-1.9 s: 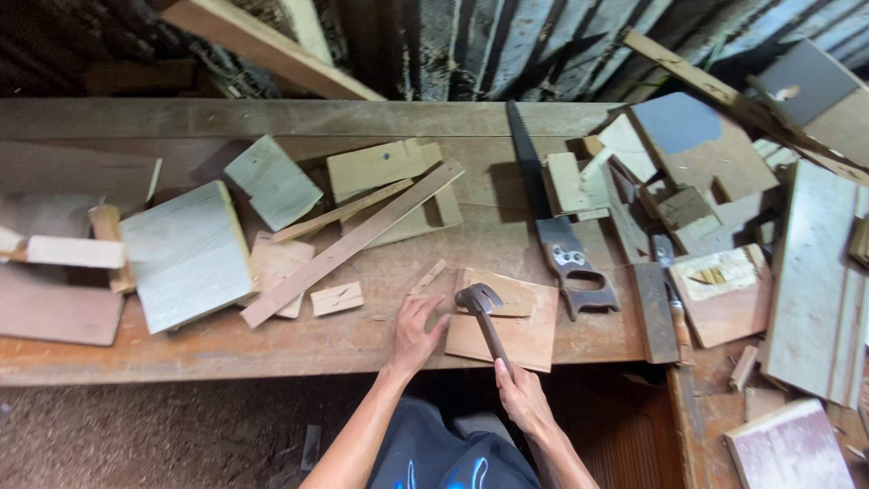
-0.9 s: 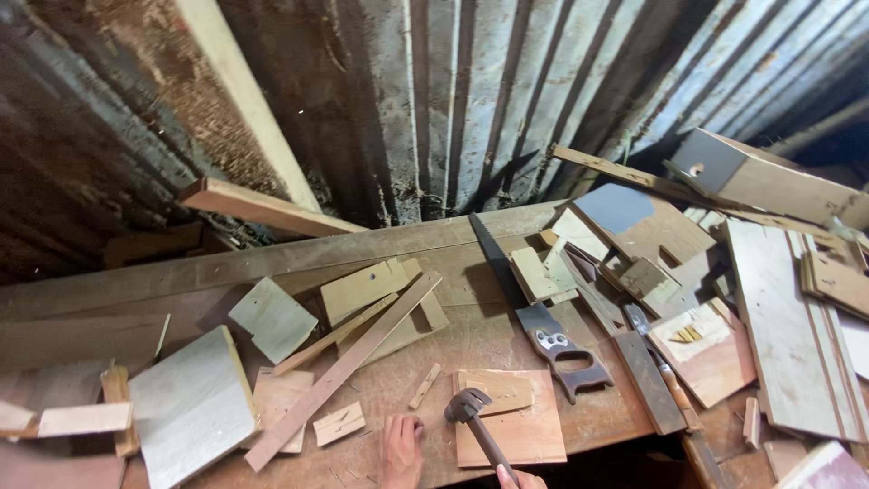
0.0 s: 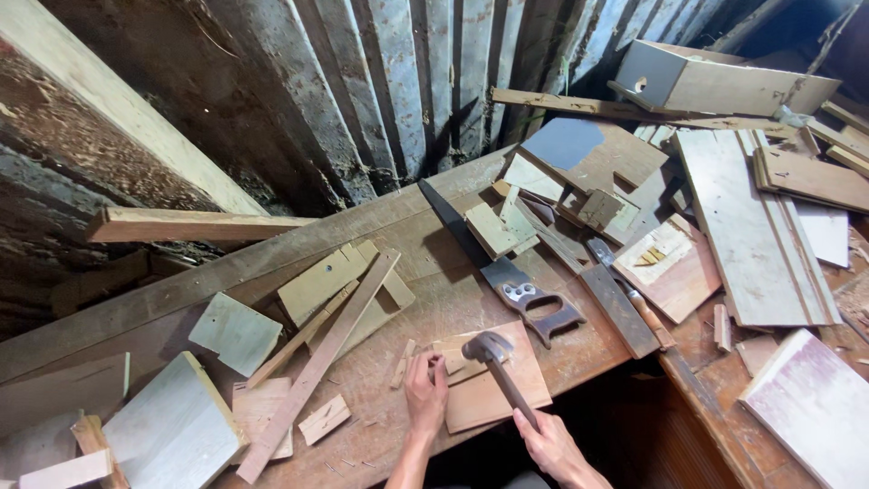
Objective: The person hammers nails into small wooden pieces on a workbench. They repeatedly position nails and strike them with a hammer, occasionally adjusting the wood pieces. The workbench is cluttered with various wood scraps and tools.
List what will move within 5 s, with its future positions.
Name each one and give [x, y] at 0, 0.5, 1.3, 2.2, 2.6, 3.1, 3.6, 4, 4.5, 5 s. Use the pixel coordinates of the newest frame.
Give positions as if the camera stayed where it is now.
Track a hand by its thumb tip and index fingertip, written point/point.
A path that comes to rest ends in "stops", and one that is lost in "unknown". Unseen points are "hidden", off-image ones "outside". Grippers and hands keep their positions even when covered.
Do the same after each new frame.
claw hammer: [505, 384] [515, 380] [482, 388] [481, 384] [481, 383] [488, 389] [484, 381] [491, 382] [481, 386] [492, 393]
left hand: [440, 361]/[438, 358] [452, 362]/[447, 355] [450, 367]/[439, 358] [451, 366]/[438, 360] [450, 366]/[439, 359] [455, 382]/[420, 358] [459, 390]/[430, 361] stops
right hand: [518, 413]/[528, 441] [523, 409]/[536, 438] [503, 410]/[511, 431] [502, 408]/[512, 430] [500, 408]/[512, 428] [509, 412]/[517, 440] [504, 405]/[515, 432] [509, 406]/[518, 431] [503, 412]/[515, 432] [509, 415]/[512, 435]

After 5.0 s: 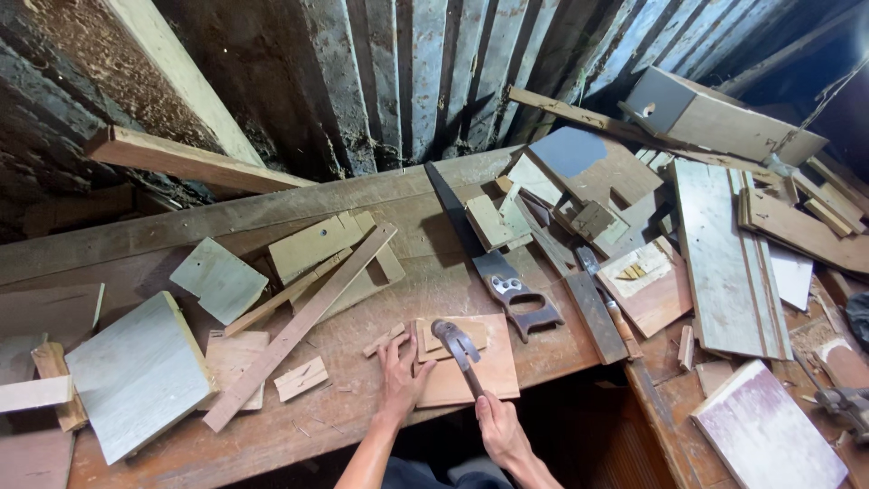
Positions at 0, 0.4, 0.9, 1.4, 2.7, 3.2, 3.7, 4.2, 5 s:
claw hammer: [468, 372] [460, 366] [461, 373] [457, 371] [450, 376] [459, 369] [449, 356] [464, 363] [447, 356]
right hand: [482, 395]/[481, 414] [476, 390]/[480, 413] [474, 396]/[476, 410] [472, 394]/[476, 413] [457, 394]/[455, 420] [467, 392]/[459, 422] [455, 384]/[457, 406] [468, 385]/[461, 409] [454, 385]/[456, 408]

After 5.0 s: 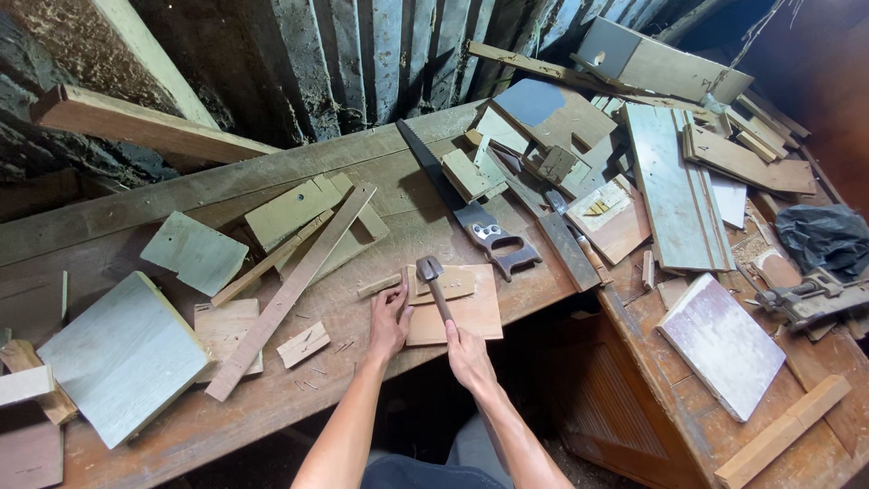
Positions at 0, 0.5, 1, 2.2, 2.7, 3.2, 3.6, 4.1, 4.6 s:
claw hammer: [440, 300] [440, 302] [446, 299] [450, 301] [439, 301] [444, 301] [448, 302] [464, 318] [448, 299]
left hand: [413, 310]/[407, 286] [412, 310]/[406, 288] [413, 310]/[407, 288] [413, 307]/[407, 290] [413, 306]/[407, 290] [414, 307]/[408, 292] [435, 327]/[398, 288] [430, 309]/[398, 274] [428, 324]/[406, 293]
right hand: [450, 324]/[452, 348] [449, 321]/[449, 346] [456, 319]/[454, 348] [453, 321]/[450, 343] [446, 323]/[449, 347] [448, 320]/[447, 345] [457, 320]/[452, 350] [473, 335]/[471, 366] [456, 317]/[455, 347]

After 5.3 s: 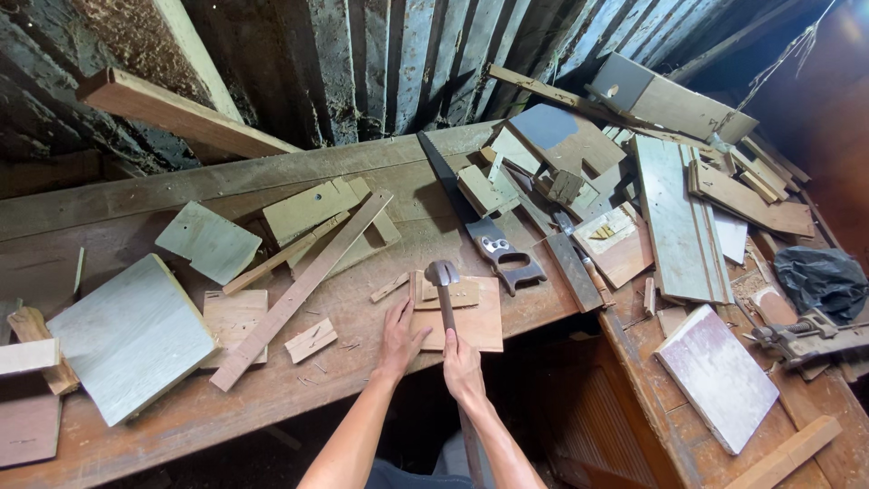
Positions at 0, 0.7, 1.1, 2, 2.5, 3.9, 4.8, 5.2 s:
claw hammer: [447, 310] [444, 309] [446, 308] [462, 323] [445, 317] [442, 289] stops
square plywood board with nailed-on strip: [458, 312] [457, 309] [456, 310] [434, 281] [433, 297] [428, 309] stops
left hand: [429, 330]/[409, 299] [429, 329]/[410, 298] [429, 327]/[410, 294] [422, 298]/[395, 270] [418, 311]/[394, 274] [428, 354]/[402, 299] [622, 348]/[625, 317] [628, 329]/[627, 309]
right hand: [451, 327]/[447, 353] [449, 329]/[444, 358] [452, 328]/[447, 359] [469, 341]/[462, 370] [455, 335]/[449, 364] [447, 325]/[461, 306] [619, 332]/[639, 318] [620, 335]/[637, 322]

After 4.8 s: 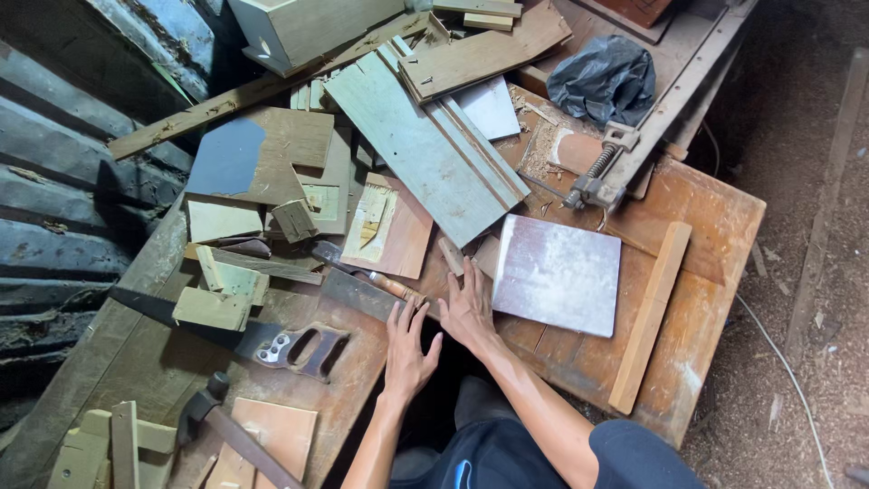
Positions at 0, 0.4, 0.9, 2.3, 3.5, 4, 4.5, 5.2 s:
claw hammer: [238, 437] [238, 437] [238, 437] [238, 437] [184, 366] [200, 370] stops
small wooden block with nails: [451, 255] [446, 256] [429, 277] [279, 369] [186, 466] [185, 455] [180, 464] [171, 488]
small thin brown plywood piece: [485, 255] [485, 255] [470, 262] [323, 352] [218, 451] [228, 428] [262, 418] [232, 443]
left hand: [440, 337]/[424, 303] [441, 304]/[432, 281] [429, 287]/[420, 285] [295, 366]/[285, 374] [200, 460]/[190, 473] [188, 457]/[194, 464] [179, 467]/[187, 475] outside
right hand: [442, 302]/[454, 273] [446, 304]/[457, 275] [453, 292]/[457, 286] [329, 337]/[327, 324] [232, 390]/[237, 364] [224, 462]/[207, 417] [247, 418]/[255, 399] [228, 469]/[225, 420]

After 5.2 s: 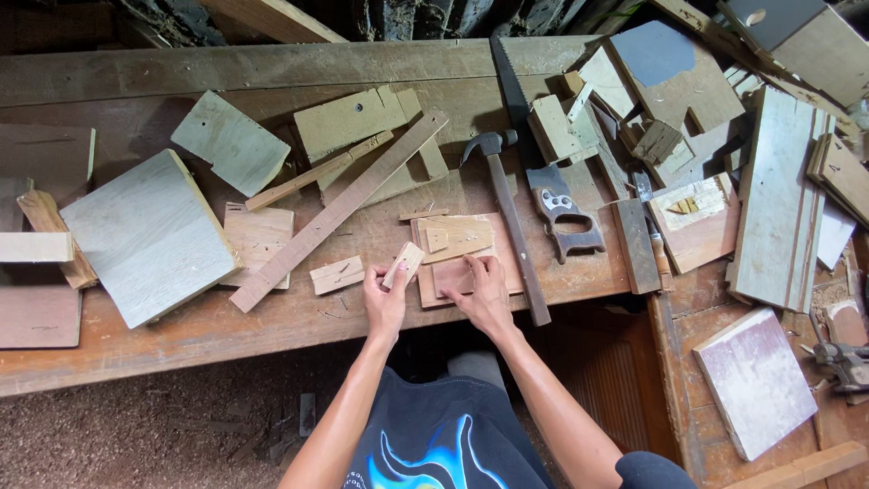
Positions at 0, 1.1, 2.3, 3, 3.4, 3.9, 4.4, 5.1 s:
claw hammer: [509, 215] [508, 185] [396, 209] [480, 265] [492, 311] [490, 313] [488, 312] [497, 307]
small wooden block with nails: [403, 266] [496, 215] [493, 176] stops
left hand: [401, 265]/[395, 273] [469, 248]/[461, 237] [346, 228]/[348, 211] [449, 277]/[446, 270] [437, 277]/[438, 274] [443, 274]/[440, 269] [440, 274]/[438, 267] [453, 293]/[460, 284]
right hand: [443, 292]/[469, 258] [509, 217]/[525, 217] [403, 241]/[421, 258] [477, 294]/[489, 313] [505, 336]/[503, 364] [503, 336]/[503, 363] [504, 335]/[503, 361] [511, 330]/[507, 358]

